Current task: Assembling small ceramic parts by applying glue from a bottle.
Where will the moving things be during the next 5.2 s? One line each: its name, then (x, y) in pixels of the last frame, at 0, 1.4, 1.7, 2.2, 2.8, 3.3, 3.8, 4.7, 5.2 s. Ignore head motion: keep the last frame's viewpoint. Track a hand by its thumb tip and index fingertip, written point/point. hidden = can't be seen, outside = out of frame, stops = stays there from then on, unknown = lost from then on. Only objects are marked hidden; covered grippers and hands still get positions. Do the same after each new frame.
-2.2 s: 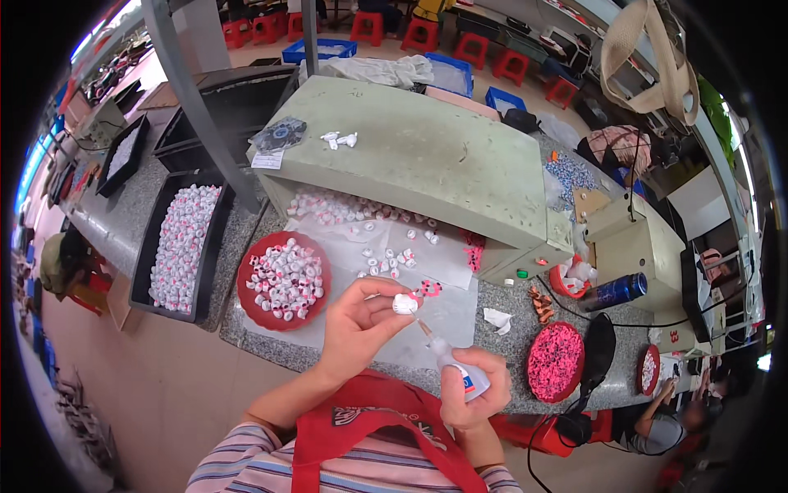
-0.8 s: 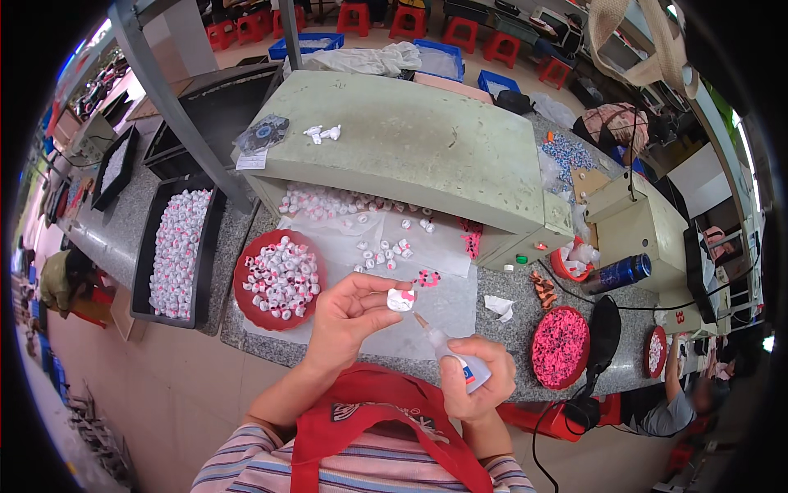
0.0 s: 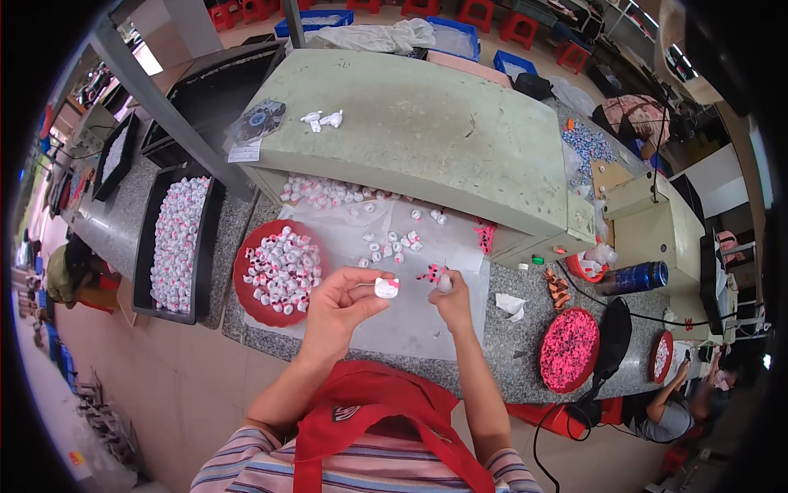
glue bottle: (443, 282) (448, 349) (449, 339) (442, 321) (433, 343) (444, 344) (416, 319) (437, 324) (470, 410)
white ceramic cat head: (387, 287) (398, 327) (402, 319) (397, 303) (396, 311) (400, 343) (379, 320) hidden hidden
white ceramic cat head: (363, 263) (363, 263) (363, 263) (363, 263) (363, 263) hidden hidden (376, 268) (405, 307)
small pink ceramic piece: hidden (406, 331) (407, 323) (402, 307) (401, 320) hidden hidden hidden hidden
left hand: (383, 302)/(379, 275) (392, 340)/(398, 317) (396, 328)/(401, 311) (391, 313)/(397, 290) (387, 316)/(393, 293) (392, 356)/(397, 336) (376, 328)/(376, 316) (375, 273)/(378, 258) (401, 338)/(402, 303)
right hand: (432, 289)/(440, 275) (406, 341)/(415, 327) (410, 329)/(416, 318) (405, 314)/(411, 305) (397, 327)/(405, 317) (404, 345)/(413, 335) (386, 317)/(389, 316) (418, 330)/(428, 312) (451, 402)/(474, 388)

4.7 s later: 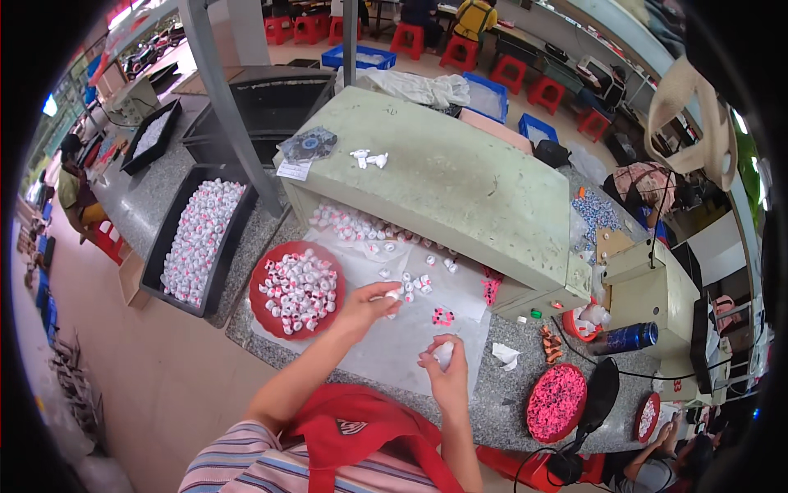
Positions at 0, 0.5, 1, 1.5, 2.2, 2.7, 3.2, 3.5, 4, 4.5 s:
glue bottle: (443, 354) (473, 418) (460, 414) (460, 408) (466, 406) (469, 390) (447, 322) (466, 323) (463, 375) (460, 364)
white ceramic cat head: (393, 296) (422, 335) (421, 341) (419, 335) (419, 335) (420, 330) (412, 316) (406, 318) (420, 345) (422, 335)
small pink ceramic piece: hidden hidden hidden hidden hidden hidden hidden (446, 318) (416, 353) (427, 339)
left hand: (393, 298)/(398, 286) (419, 348)/(426, 317) (416, 353)/(419, 324) (411, 347)/(420, 320) (409, 348)/(417, 318) (410, 341)/(418, 314) (404, 327)/(410, 303) (399, 331)/(404, 306) (408, 357)/(416, 333) (415, 345)/(425, 325)
right hand: (424, 357)/(437, 341) (456, 409)/(480, 396) (447, 401)/(463, 393) (446, 397)/(458, 389) (451, 394)/(467, 387) (461, 383)/(470, 373) (439, 322)/(450, 317) (445, 322)/(449, 322) (425, 361)/(434, 353) (428, 350)/(435, 337)

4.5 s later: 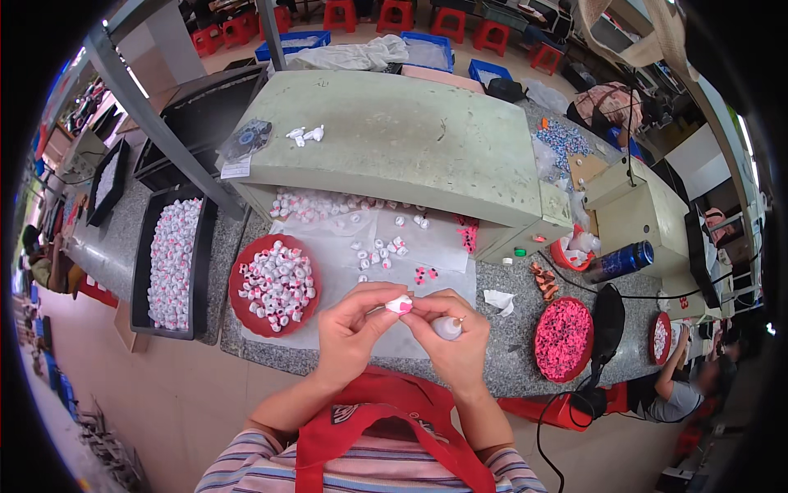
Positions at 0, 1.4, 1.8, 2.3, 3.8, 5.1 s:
glue bottle: (447, 327) (455, 329) (422, 319) (396, 310) (434, 385) (448, 380)
white ceramic cat head: (399, 304) (413, 326) (386, 321) hidden hidden hidden
left hand: (394, 316)/(399, 293) (403, 340)/(407, 318) (382, 331)/(383, 317) (353, 285)/(349, 276) (391, 328)/(388, 303) (394, 330)/(392, 295)
right hand: (409, 318)/(414, 303) (415, 335)/(421, 315) (391, 321)/(393, 314) (380, 319)/(389, 306) (419, 379)/(428, 364) (433, 376)/(441, 360)

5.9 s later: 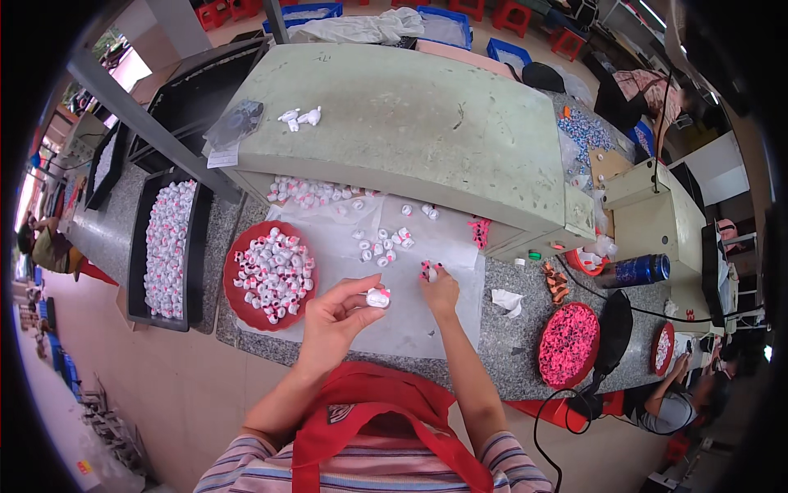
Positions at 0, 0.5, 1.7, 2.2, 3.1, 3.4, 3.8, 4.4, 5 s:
glue bottle: (431, 275) (455, 304) (344, 343) (346, 344) (439, 371) (447, 370) (446, 388) (421, 340) (429, 349)
white ceramic cat head: (378, 297) (381, 317) (274, 322) (277, 315) (383, 337) (392, 356) (396, 365) (390, 320) (386, 345)
small pink ceramic piece: hidden (429, 302) hidden hidden (391, 360) (390, 361) (402, 370) (392, 321) hidden
left hand: (377, 314)/(376, 279) (382, 335)/(379, 299) (280, 334)/(264, 311) (282, 332)/(268, 304) (378, 352)/(382, 321) (381, 369)/(393, 347) (389, 376)/(398, 356) (374, 315)/(382, 300) (380, 357)/(383, 336)
right hand: (422, 275)/(435, 268) (434, 304)/(432, 300) (340, 351)/(347, 342) (350, 348)/(356, 343) (399, 371)/(401, 362) (406, 368)/(413, 360) (404, 376)/(411, 362) (390, 328)/(396, 313) (390, 347)/(394, 338)

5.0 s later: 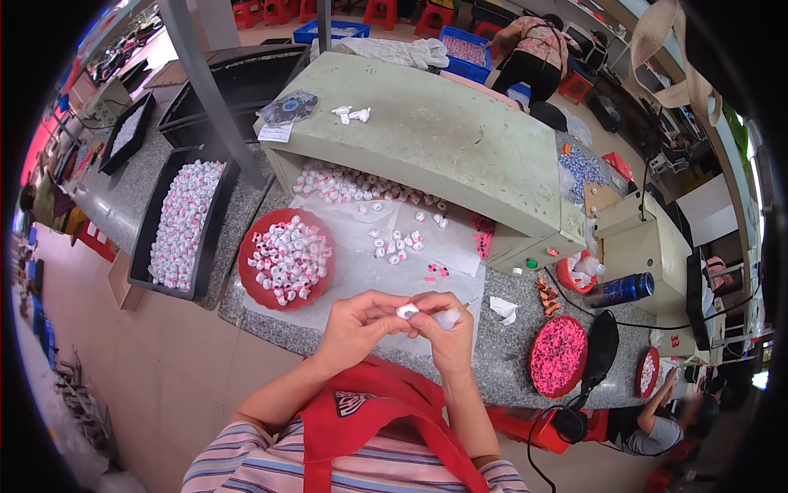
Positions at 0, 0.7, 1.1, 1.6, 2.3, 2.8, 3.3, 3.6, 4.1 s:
glue bottle: (446, 318) (430, 299) (467, 332) (465, 355) (469, 345) (471, 353) (474, 348) (452, 275) (464, 278)
white ceramic cat head: hidden hidden (407, 275) (417, 291) (417, 285) (419, 289) (419, 286) (402, 268) (402, 270)
left hand: (401, 322)/(406, 302) (367, 233)/(364, 226) (403, 288)/(404, 263) (415, 306)/(412, 274) (414, 299)/(415, 270) (414, 307)/(416, 275) (414, 301)/(417, 271) (401, 282)/(399, 256) (401, 284)/(399, 261)
right hand: (411, 314)/(415, 306) (410, 304)/(423, 291) (452, 329)/(471, 309) (450, 346)/(466, 332) (452, 339)/(464, 326) (457, 348)/(468, 334) (459, 340)/(469, 322) (448, 279)/(450, 266) (439, 275)/(441, 275)

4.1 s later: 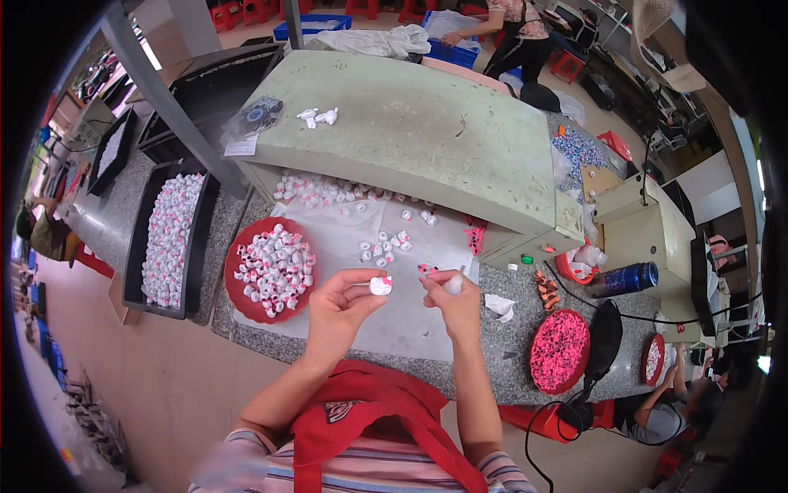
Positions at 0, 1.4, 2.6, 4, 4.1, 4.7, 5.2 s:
glue bottle: (453, 283) (428, 292) (437, 348) (425, 347) (412, 335) (419, 308) (462, 354)
white ceramic cat head: (380, 285) (390, 278) (390, 324) (381, 327) (370, 318) hidden hidden
small pink ceramic piece: (424, 279) (396, 280) hidden (386, 329) (376, 318) hidden hidden
left hand: (380, 301)/(376, 275) (388, 285)/(391, 268) (384, 335)/(384, 307) (373, 340)/(377, 315) (366, 328)/(370, 305) (366, 247)/(368, 237) (388, 315)/(387, 279)
right hand: (426, 282)/(428, 281) (398, 287)/(403, 279) (394, 338)/(401, 313) (388, 337)/(392, 310) (378, 328)/(379, 306) (395, 306)/(405, 288) (446, 357)/(461, 330)

